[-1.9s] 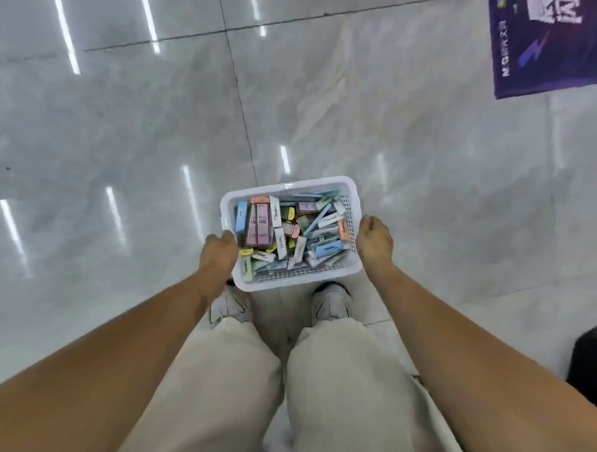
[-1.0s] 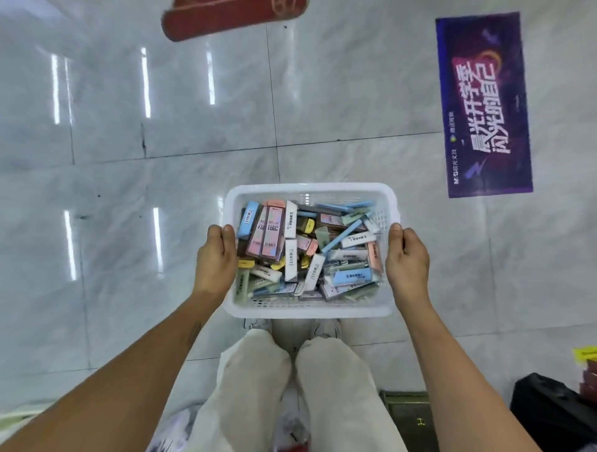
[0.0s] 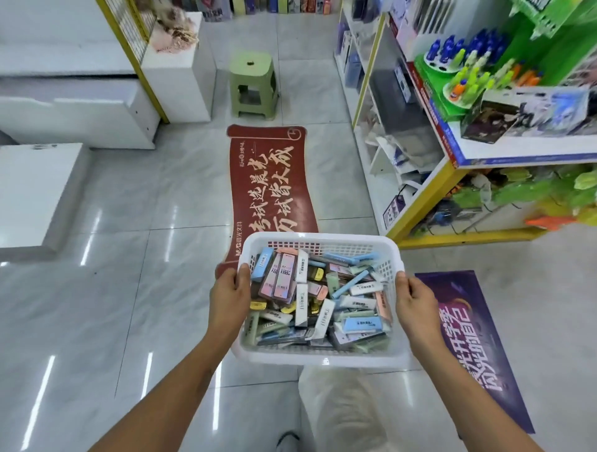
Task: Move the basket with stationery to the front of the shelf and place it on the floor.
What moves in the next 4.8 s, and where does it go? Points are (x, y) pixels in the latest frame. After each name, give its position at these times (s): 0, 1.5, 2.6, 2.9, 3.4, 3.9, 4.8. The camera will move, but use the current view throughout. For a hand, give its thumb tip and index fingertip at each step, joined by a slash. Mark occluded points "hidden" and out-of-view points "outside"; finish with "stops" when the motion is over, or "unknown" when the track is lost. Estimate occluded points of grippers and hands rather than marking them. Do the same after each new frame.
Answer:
white plastic basket of stationery: (320, 300) outside outside (328, 9) (316, 55) (318, 65) (323, 90)
left hand: (244, 255)/(246, 279) outside outside outside (323, 37)/(316, 38) (322, 43)/(319, 50) (325, 71)/(320, 74)
right hand: (399, 263)/(392, 286) outside outside/(343, 4) (342, 17)/(333, 19) (326, 64)/(317, 63) (326, 68)/(323, 76) (334, 93)/(328, 98)

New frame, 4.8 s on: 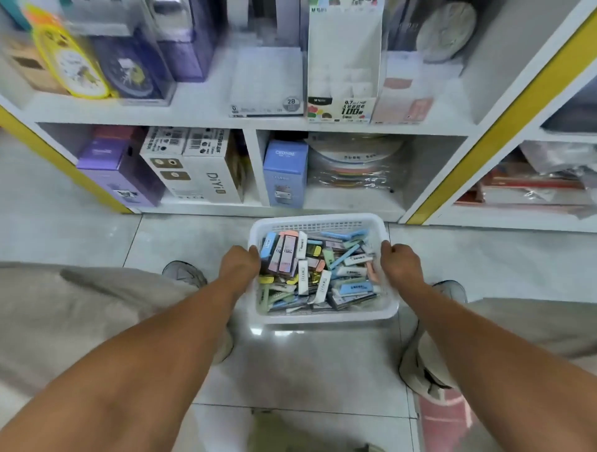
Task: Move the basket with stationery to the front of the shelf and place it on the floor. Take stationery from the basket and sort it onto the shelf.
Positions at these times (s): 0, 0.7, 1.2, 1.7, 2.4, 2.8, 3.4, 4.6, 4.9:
bunch of mostly pink lead cases: hidden hidden (296, 251) (301, 246) (291, 122) (280, 57) (278, 46) (213, 24) (179, 27)
yellow pencil lead case: hidden hidden hidden (293, 279) (320, 170) (365, 21) (328, 22) (313, 5) (308, 0)
light blue lead case: (268, 245) hidden hidden hidden (311, 124) (294, 60) (287, 44) (273, 31) (250, 41)
white lead case: hidden hidden hidden hidden hidden hidden (280, 21) (222, 1) (195, 3)
left hand: (254, 246)/(248, 263) (282, 255)/(272, 244) (306, 269)/(289, 249) (307, 261)/(306, 253) (307, 142)/(305, 128) (292, 67)/(291, 61) (290, 54)/(298, 53) (240, 27)/(230, 17) (206, 26)/(200, 15)
right hand: (388, 241)/(385, 260) (365, 264)/(366, 255) (342, 284)/(341, 263) (340, 280)/(337, 255) (320, 190)/(321, 174) outside (341, 11)/(337, 1) (298, 31)/(284, 23) (266, 43)/(257, 29)

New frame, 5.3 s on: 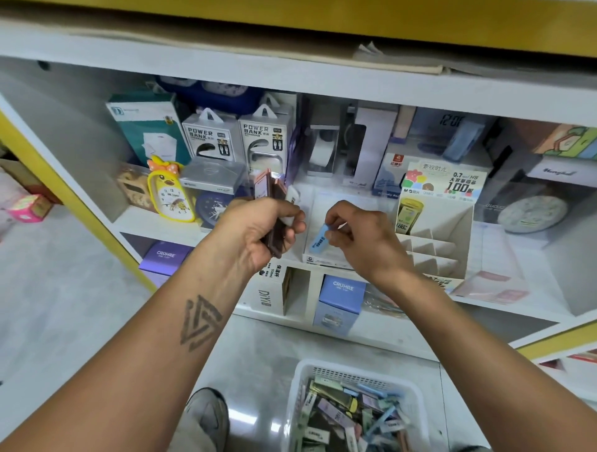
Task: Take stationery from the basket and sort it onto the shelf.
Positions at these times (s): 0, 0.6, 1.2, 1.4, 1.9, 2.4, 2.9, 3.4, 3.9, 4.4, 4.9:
bunch of mostly pink lead cases: (273, 212) (289, 218) (293, 224) (291, 223) (289, 224) (293, 224) (295, 223) (328, 228) (398, 235) (384, 226) (380, 229)
white lead case: (292, 198) (309, 206) (335, 223) (343, 227) (341, 234) (345, 244) (340, 242) hidden hidden hidden hidden
pink pencil lead case: hidden hidden hidden hidden hidden hidden hidden hidden (417, 241) (452, 212) (432, 222)
left hand: (299, 216)/(292, 206) (316, 221)/(314, 218) (315, 225)/(314, 225) (314, 213)/(311, 213) (310, 211)/(309, 210) (312, 212)/(311, 212) (313, 216)/(313, 216) (345, 225)/(347, 226) (426, 233)/(424, 234) (400, 240)/(394, 227) (398, 246)/(391, 236)
right hand: (331, 231)/(330, 225) (335, 219)/(321, 208) (353, 205)/(355, 206) (362, 210)/(364, 205) (356, 230)/(353, 226) (352, 245)/(347, 241) (347, 229)/(345, 225) (363, 213)/(352, 213) (436, 207)/(427, 212) (467, 197)/(468, 190) (450, 214)/(429, 199)

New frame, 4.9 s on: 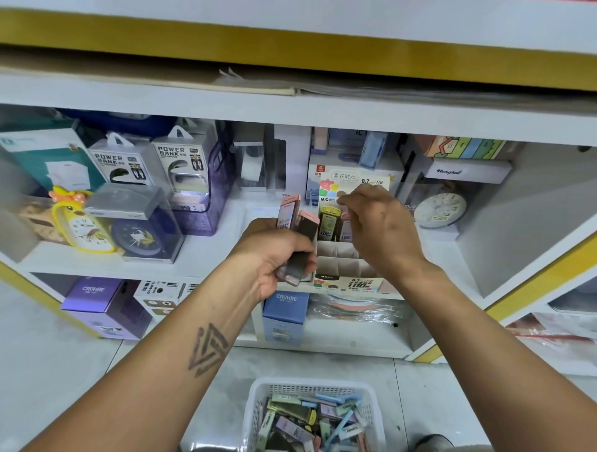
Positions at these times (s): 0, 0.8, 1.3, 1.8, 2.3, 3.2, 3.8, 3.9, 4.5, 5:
pink pencil lead case: (301, 247) (350, 242) (357, 221) hidden hidden (352, 233) stops
pink pencil lead case: (286, 216) (296, 222) (309, 243) (322, 245) (356, 220) (351, 241) stops
left hand: (313, 253)/(306, 244) (332, 249)/(317, 237) (312, 236)/(321, 239) (325, 241)/(341, 245) (318, 260)/(307, 249) (307, 346)/(307, 341) outside outside/(287, 440) outside/(305, 422) outside/(297, 427)
right hand: (361, 217)/(342, 205) (365, 212)/(362, 207) (369, 202)/(363, 197) (340, 207)/(338, 203) (365, 198)/(367, 194) (345, 333)/(331, 333) outside outside/(340, 451) outside/(332, 437) outside/(337, 443)

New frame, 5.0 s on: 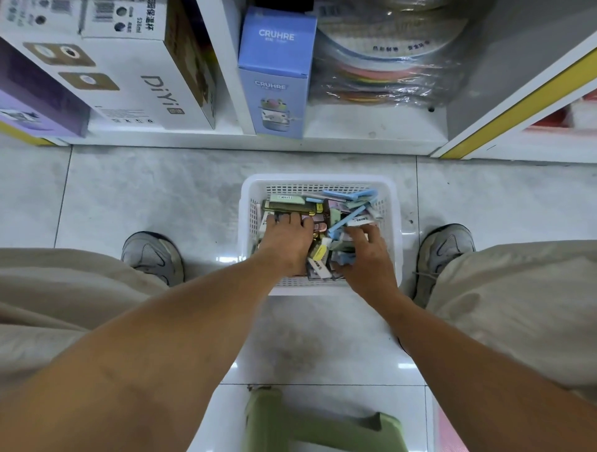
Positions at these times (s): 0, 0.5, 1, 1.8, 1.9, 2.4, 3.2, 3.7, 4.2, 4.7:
bunch of yellow and pastel lead cases: (308, 233) (316, 226) (318, 215) (305, 219) (312, 229) (315, 226) (343, 125) hidden outside outside
light blue lead case: hidden hidden hidden (359, 224) (350, 222) (350, 213) (420, 109) hidden hidden outside
white lead case: hidden hidden hidden hidden (333, 238) (332, 230) (382, 129) hidden hidden outside
left hand: (305, 267)/(302, 224) (307, 250)/(313, 229) (323, 231)/(319, 209) (327, 228)/(319, 220) (331, 231)/(324, 226) (339, 228)/(333, 224) (406, 120)/(379, 113) unknown
right hand: (339, 261)/(347, 234) (342, 260)/(349, 232) (354, 259)/(361, 234) (329, 235)/(332, 229) (322, 233)/(323, 225) (330, 234)/(330, 219) (396, 116)/(402, 105) unknown

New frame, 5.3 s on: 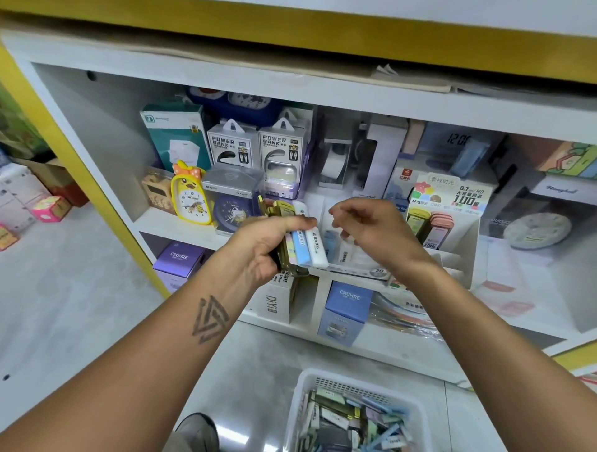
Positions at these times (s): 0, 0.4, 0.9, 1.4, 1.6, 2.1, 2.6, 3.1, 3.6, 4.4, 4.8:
bunch of yellow and pastel lead cases: (295, 238) (322, 231) (311, 225) (308, 233) (309, 235) (326, 242) (309, 234) (308, 234) (320, 235) (319, 229) (304, 226)
white lead case: (316, 247) (363, 238) (371, 235) (360, 235) (354, 238) (351, 240) stops
white lead case: hidden (339, 201) (322, 197) (322, 207) (324, 208) (349, 226) (365, 217) (355, 230) (354, 232) stops
pale green lead case: hidden hidden hidden hidden hidden (344, 262) (326, 244) (328, 242) (341, 243) (379, 238) (370, 246)
left hand: (319, 229)/(309, 226) (353, 224)/(344, 220) (336, 221)/(326, 214) (336, 230)/(325, 223) (336, 231)/(326, 224) (355, 246)/(350, 238) (333, 231)/(329, 225) (334, 230)/(330, 225) (344, 230)/(346, 227) (347, 216)/(338, 216) (331, 211)/(320, 211)
right hand: (334, 215)/(328, 213) (350, 237)/(349, 212) (373, 214)/(374, 212) (365, 231)/(367, 224) (359, 237)/(354, 231) (350, 210)/(347, 208) (374, 207)/(376, 204) (359, 228)/(354, 228) (347, 214)/(337, 211) (391, 223)/(386, 212) (376, 240)/(372, 235)

